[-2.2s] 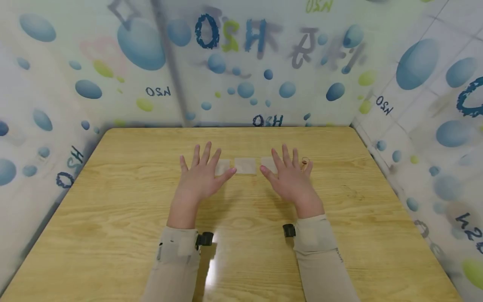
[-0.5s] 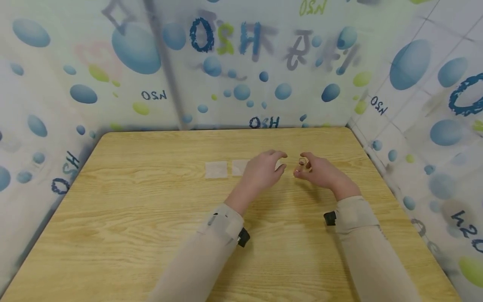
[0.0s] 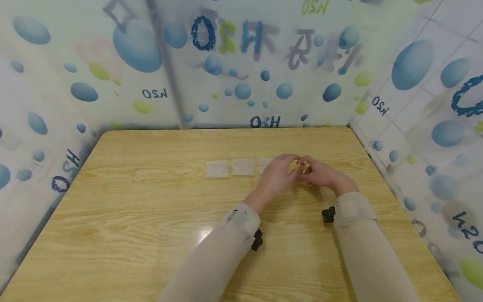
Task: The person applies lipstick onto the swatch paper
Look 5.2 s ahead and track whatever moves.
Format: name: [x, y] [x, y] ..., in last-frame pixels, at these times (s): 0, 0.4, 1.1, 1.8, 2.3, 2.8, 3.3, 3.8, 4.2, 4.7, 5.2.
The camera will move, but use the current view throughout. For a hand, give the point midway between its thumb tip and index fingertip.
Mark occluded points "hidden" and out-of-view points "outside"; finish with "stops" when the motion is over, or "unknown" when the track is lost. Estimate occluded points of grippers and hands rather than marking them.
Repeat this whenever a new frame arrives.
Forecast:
red lipstick in a metallic rose-gold tube: [302, 168] [303, 169] [302, 173] [282, 175] [256, 179] [246, 184] [248, 184] [250, 180] [253, 177] stops
clear lipstick cap: [302, 161] [299, 165] [292, 166] [270, 169] [240, 175] [229, 185] [231, 184] [226, 180] [217, 179] [182, 178] [155, 177]
left hand: [296, 163] [301, 165] [296, 163] [268, 164] [239, 172] [237, 185] [237, 184] [232, 179] [224, 177] [196, 170] [162, 170]
right hand: [293, 171] [295, 171] [292, 178] [277, 178] [248, 183] [239, 189] [240, 190] [245, 185] [249, 184] stops

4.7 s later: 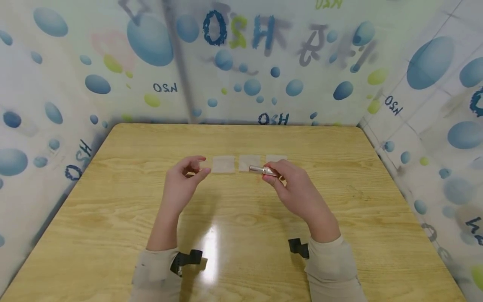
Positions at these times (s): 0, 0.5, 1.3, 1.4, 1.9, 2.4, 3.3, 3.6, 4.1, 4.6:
red lipstick in a metallic rose-gold tube: [264, 171] [264, 171] [266, 172] [265, 172] [264, 174] [263, 174] [248, 167] stops
clear lipstick cap: [192, 170] [164, 169] [175, 170] stops
left hand: [204, 164] [171, 164] [177, 172] [177, 173] [177, 175] [167, 171] [222, 161] [236, 164] stops
right hand: [259, 178] [258, 176] [259, 177] [258, 178] [258, 180] [256, 178] [243, 171] [239, 172] [239, 170] [241, 168]

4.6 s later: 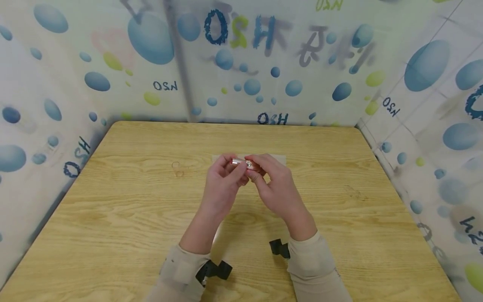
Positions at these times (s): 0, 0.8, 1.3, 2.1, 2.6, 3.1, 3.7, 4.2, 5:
red lipstick in a metallic rose-gold tube: [248, 164] [248, 164] [247, 165] [247, 167] [248, 167] [248, 169] [250, 167] [251, 167] [279, 148]
left hand: [239, 163] [240, 162] [238, 163] [238, 164] [241, 164] [241, 164] [243, 165] [243, 164] [249, 158]
right hand: [241, 166] [242, 166] [242, 167] [242, 168] [243, 170] [244, 172] [244, 172] [245, 171] [274, 150]

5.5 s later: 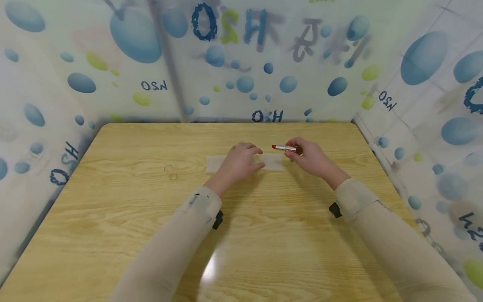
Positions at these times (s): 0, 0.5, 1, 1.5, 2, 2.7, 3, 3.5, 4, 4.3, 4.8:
red lipstick in a metallic rose-gold tube: [288, 148] [285, 154] [284, 155] [282, 156] [283, 155] [282, 155] [282, 156] [281, 158] [282, 161] [282, 162] [282, 157]
right hand: [282, 150] [279, 155] [278, 156] [276, 157] [276, 156] [275, 157] [276, 157] [276, 159] [277, 162] [277, 162] [276, 157]

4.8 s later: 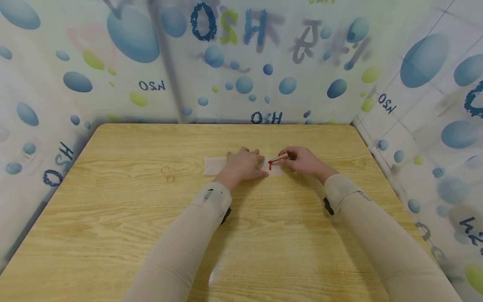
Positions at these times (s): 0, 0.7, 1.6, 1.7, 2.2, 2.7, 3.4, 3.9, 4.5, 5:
red lipstick in a metallic rose-gold tube: [281, 159] [281, 151] [253, 155] [252, 155] [252, 157] [253, 158] [252, 164] [253, 165] [253, 159] [251, 158]
left hand: [263, 166] [260, 160] [237, 164] stops
right hand: [275, 159] [275, 152] [246, 156] [245, 157] [244, 159] [244, 160] [244, 167] [244, 168] [244, 162] [243, 160]

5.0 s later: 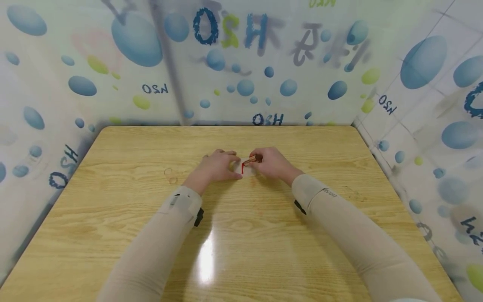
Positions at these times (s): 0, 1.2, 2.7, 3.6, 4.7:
red lipstick in a metallic rose-gold tube: [253, 159] [248, 152] [225, 161] [227, 166] [229, 163]
left hand: [238, 167] [224, 163] unknown
right hand: [245, 161] [240, 153] [218, 163] stops

